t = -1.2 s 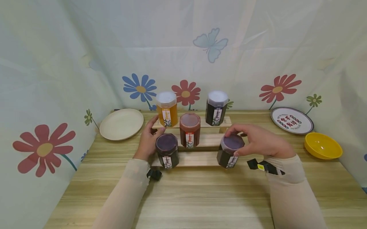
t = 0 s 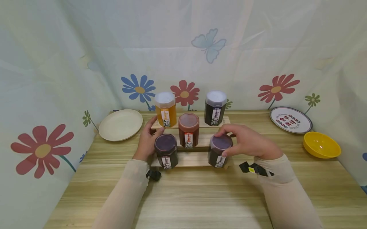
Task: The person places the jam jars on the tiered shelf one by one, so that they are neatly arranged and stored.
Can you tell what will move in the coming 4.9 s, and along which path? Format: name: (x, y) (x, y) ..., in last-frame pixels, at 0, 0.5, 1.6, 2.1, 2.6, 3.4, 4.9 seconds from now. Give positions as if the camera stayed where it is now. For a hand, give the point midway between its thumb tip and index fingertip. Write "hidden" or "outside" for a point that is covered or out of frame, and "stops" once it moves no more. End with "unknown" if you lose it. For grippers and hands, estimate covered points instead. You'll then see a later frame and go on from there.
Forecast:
dark purple jam jar: (220, 151) (217, 150) (211, 148) (209, 148) (208, 148) (207, 148) (216, 148)
right hand: (214, 146) (211, 146) (205, 143) (203, 143) (202, 143) (201, 143) (211, 143)

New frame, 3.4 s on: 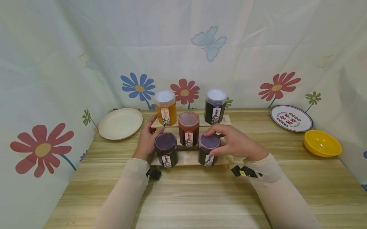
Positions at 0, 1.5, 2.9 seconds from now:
dark purple jam jar: (209, 149) (218, 149) (217, 149)
right hand: (203, 145) (213, 145) (212, 145)

